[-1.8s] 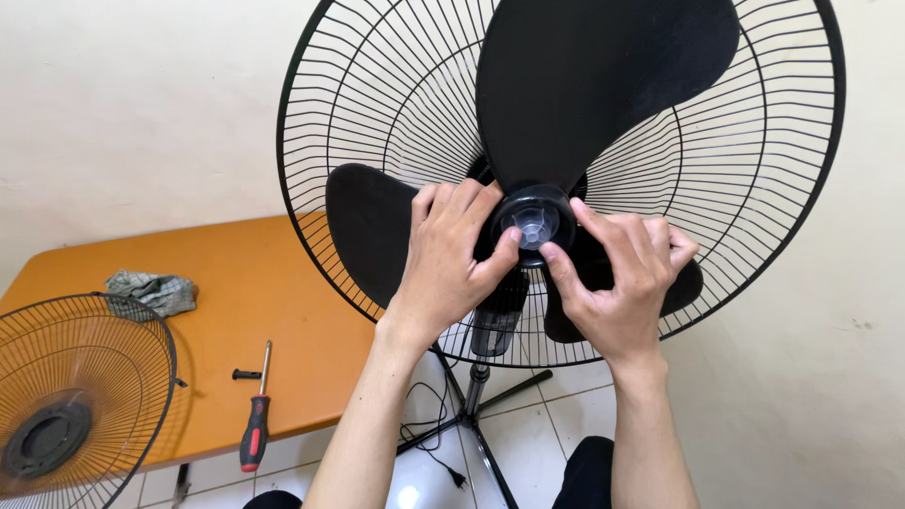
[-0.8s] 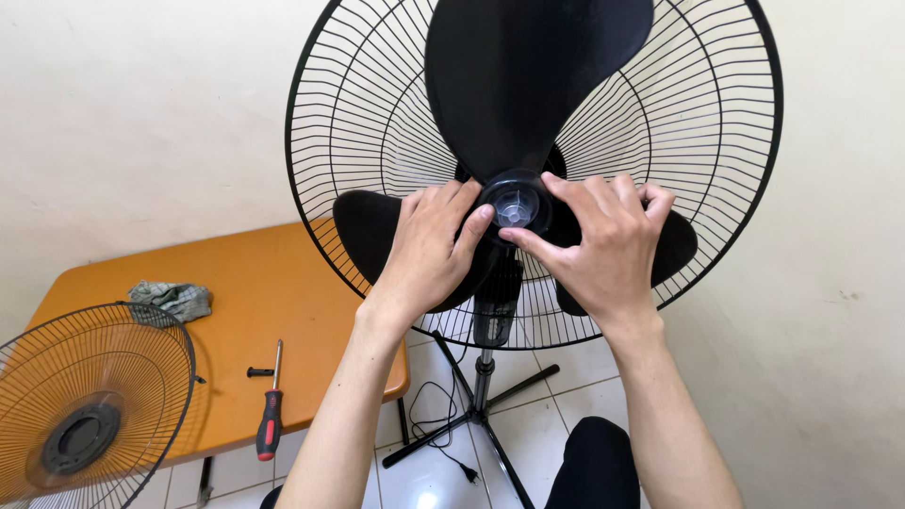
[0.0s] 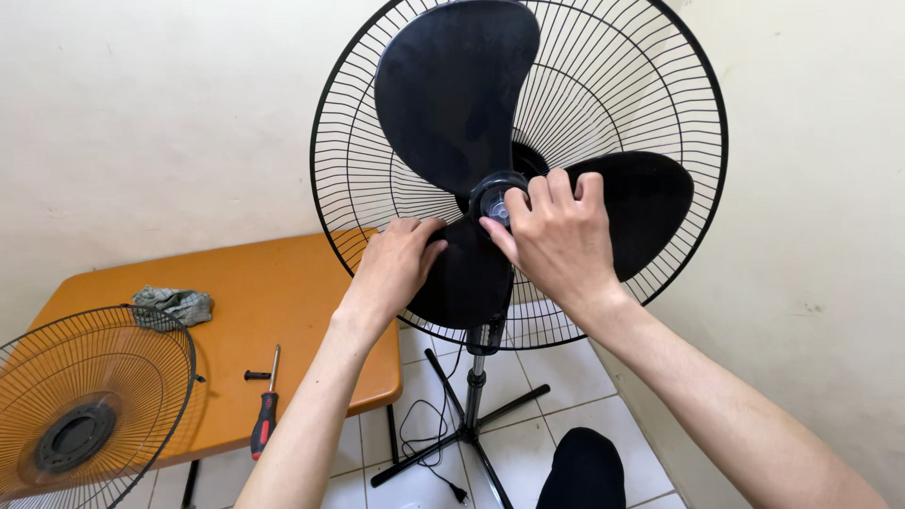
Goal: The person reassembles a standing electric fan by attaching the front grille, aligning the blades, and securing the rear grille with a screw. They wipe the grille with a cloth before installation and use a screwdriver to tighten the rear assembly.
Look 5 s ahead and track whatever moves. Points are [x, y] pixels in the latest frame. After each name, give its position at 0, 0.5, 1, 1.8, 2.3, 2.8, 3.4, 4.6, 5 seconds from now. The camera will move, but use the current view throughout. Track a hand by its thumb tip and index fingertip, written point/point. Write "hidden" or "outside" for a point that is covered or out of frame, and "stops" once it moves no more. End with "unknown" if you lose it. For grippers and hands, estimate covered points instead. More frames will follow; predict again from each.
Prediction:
left hand: [443, 244]/[441, 228] [431, 246]/[440, 224] [425, 207]/[429, 187] [397, 214]/[410, 199] [436, 247]/[429, 223] [429, 268]/[436, 242] [399, 196]/[397, 193] [474, 213]/[476, 164] [479, 208]/[475, 165]
right hand: [488, 221]/[533, 213] [511, 209]/[512, 196] [495, 212]/[536, 201] [513, 194]/[519, 189] [501, 208]/[541, 193] [496, 214]/[536, 208] [508, 221]/[532, 190] [577, 202]/[605, 173] [532, 227]/[549, 188]

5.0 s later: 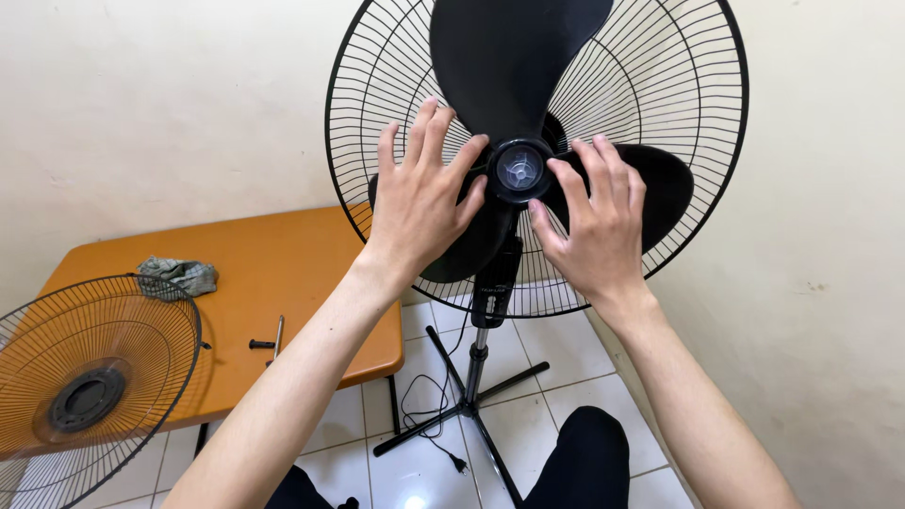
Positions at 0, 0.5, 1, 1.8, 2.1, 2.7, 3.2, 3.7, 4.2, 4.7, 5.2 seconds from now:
black standing fan with rear grille: [495, 276] [495, 276] [498, 286] [497, 249] [495, 250] [495, 252] [495, 232] [492, 258] stops
left hand: [483, 181]/[480, 135] [464, 237]/[447, 174] [408, 266]/[410, 252] [428, 242]/[438, 253] [424, 232]/[435, 240] [427, 236]/[441, 243] [441, 254]/[439, 248] [412, 309]/[395, 282] [336, 352]/[315, 322] [266, 381]/[241, 353] [204, 396]/[172, 375]
right hand: [536, 202]/[555, 162] [592, 231]/[648, 211] [557, 290]/[552, 284] [554, 246]/[540, 247] [542, 236]/[529, 237] [550, 242]/[534, 253] [526, 292]/[516, 285] [475, 318]/[472, 311] [381, 329]/[381, 313] [324, 361]/[330, 339] [281, 377]/[287, 355]

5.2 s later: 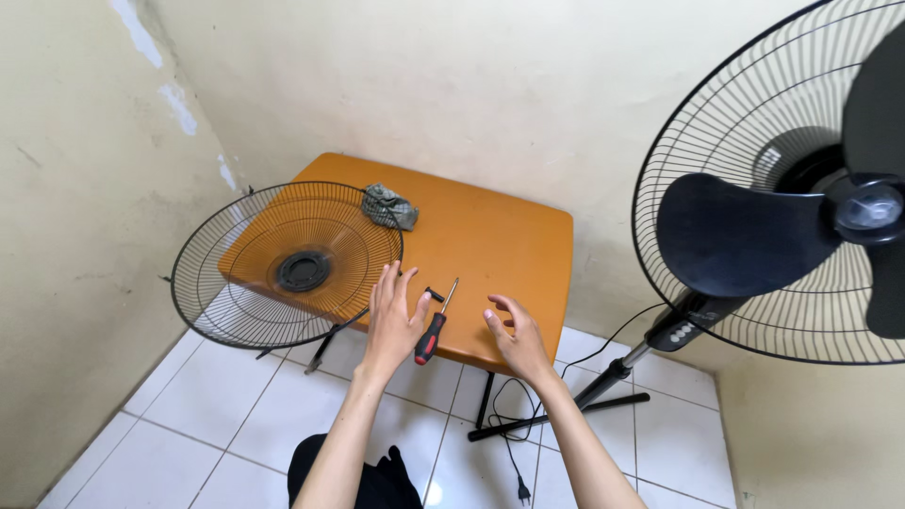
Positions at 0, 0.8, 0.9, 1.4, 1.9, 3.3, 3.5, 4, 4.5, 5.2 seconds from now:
black wire front grille: [300, 269] [322, 274] [320, 273] [319, 244] [385, 215] [616, 303] [590, 294] [548, 342] [529, 334] [527, 314]
left hand: [427, 297]/[411, 269] [365, 331]/[372, 307] [362, 332]/[372, 310] [356, 295]/[360, 278] [370, 147]/[366, 119] [554, 170]/[526, 129] [463, 200]/[444, 166] [435, 300]/[416, 268] [437, 362]/[417, 320] [466, 374]/[463, 340]
right hand: [487, 313]/[491, 298] [407, 297]/[413, 287] [406, 293]/[416, 284] [432, 281]/[436, 268] [589, 187]/[608, 135] [898, 244]/[862, 265] [862, 278]/[824, 293] [701, 381]/[675, 385] [648, 396]/[654, 388] [622, 396]/[613, 381]

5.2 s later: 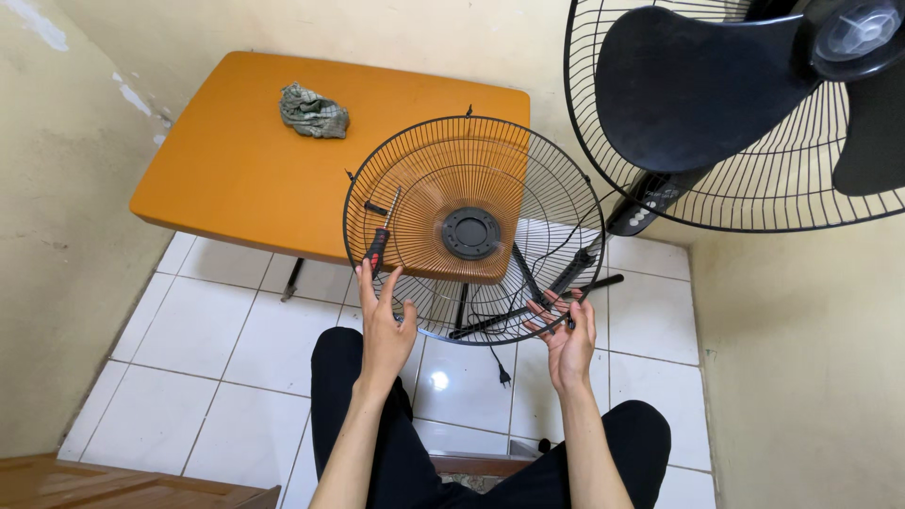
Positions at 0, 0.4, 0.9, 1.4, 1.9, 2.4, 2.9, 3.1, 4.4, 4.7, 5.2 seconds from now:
black wire front grille: [471, 232] [473, 231] [473, 231] [473, 231] [473, 231] [473, 231] [473, 231] [473, 231] [452, 229] stops
gray-green cloth: [314, 113] [314, 113] [314, 113] [314, 113] [314, 113] [314, 113] [314, 113] [294, 113] [432, 210] [432, 253] [453, 254]
left hand: [408, 305]/[399, 270] [401, 309]/[392, 275] [376, 281]/[359, 256] [419, 315]/[373, 278] [418, 310]/[389, 274] [418, 313]/[394, 274] [324, 204]/[298, 186] [331, 207]/[306, 194] [353, 268]/[348, 263] [348, 264]/[345, 259] [347, 259]/[345, 254]
right hand: [577, 306]/[569, 291] [576, 310]/[594, 291] [516, 307]/[533, 283] [497, 329]/[506, 310] [497, 325]/[501, 311] [494, 318]/[502, 293] [353, 173]/[360, 138] [307, 150]/[305, 107] [449, 220]/[442, 200] [453, 270]/[435, 254] [460, 269]/[459, 245]

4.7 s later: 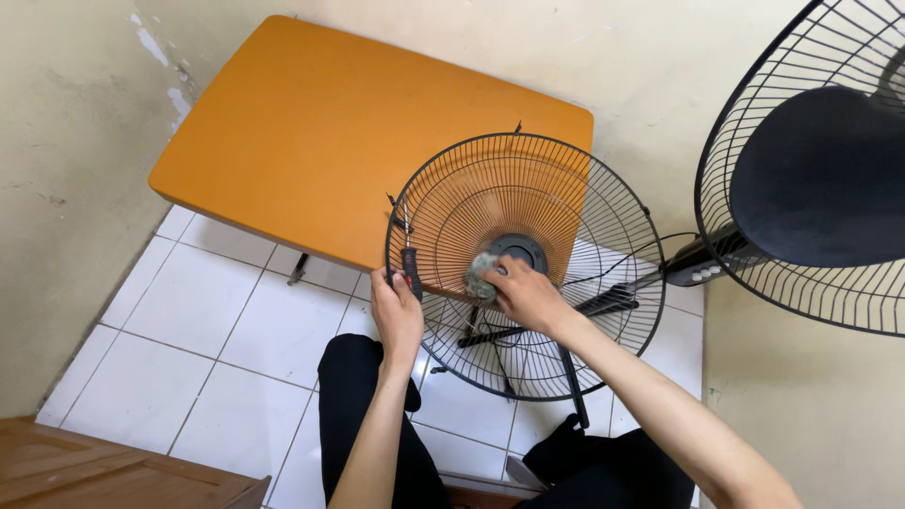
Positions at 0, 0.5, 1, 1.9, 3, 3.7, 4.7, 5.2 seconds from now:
gray-green cloth: [485, 274] [505, 277] [520, 260] [510, 266] [532, 307] stops
red and black screwdriver: [410, 260] [410, 260] [410, 260] [410, 260] [410, 260] [410, 260] [286, 393] [224, 381]
left hand: [398, 274]/[394, 267] [400, 271]/[396, 263] [319, 276]/[317, 268] [398, 259]/[390, 224] [351, 282]/[317, 256] [213, 381]/[176, 372] [302, 396]/[295, 385] [255, 384]/[244, 383]
right hand: [501, 292]/[484, 271] [508, 292]/[508, 264] [520, 271]/[525, 242] [511, 271]/[514, 243] [443, 270]/[455, 226] [260, 381]/[250, 344] [312, 394]/[314, 372] [268, 393]/[270, 369]

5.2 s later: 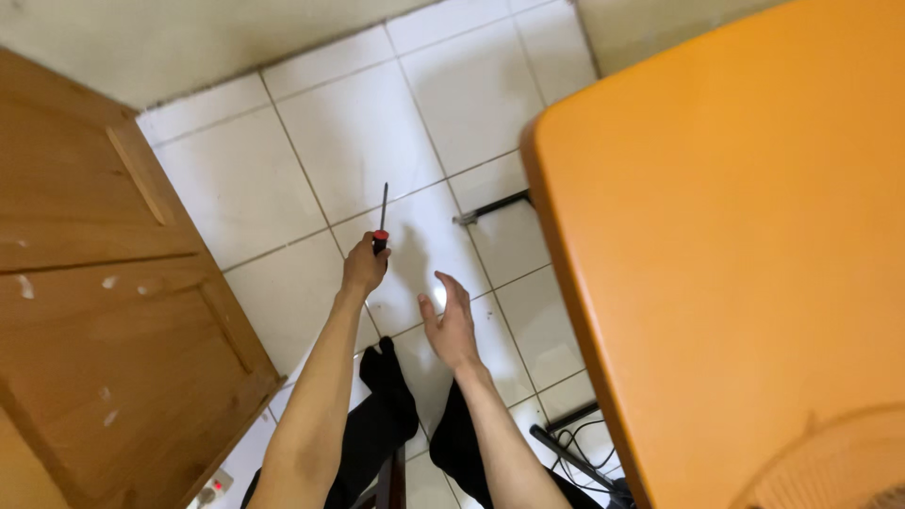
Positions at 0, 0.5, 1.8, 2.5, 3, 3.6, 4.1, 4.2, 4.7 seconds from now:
black wire front grille: [841, 467] [841, 467] [824, 442] outside outside outside outside outside outside
red and black screwdriver: [380, 236] [660, 262] outside stops
left hand: [386, 251]/[376, 240] [590, 218]/[560, 180] outside/[703, 440] outside outside outside outside outside outside
right hand: [422, 300]/[438, 274] [682, 395]/[732, 329] outside/[861, 497] outside unknown

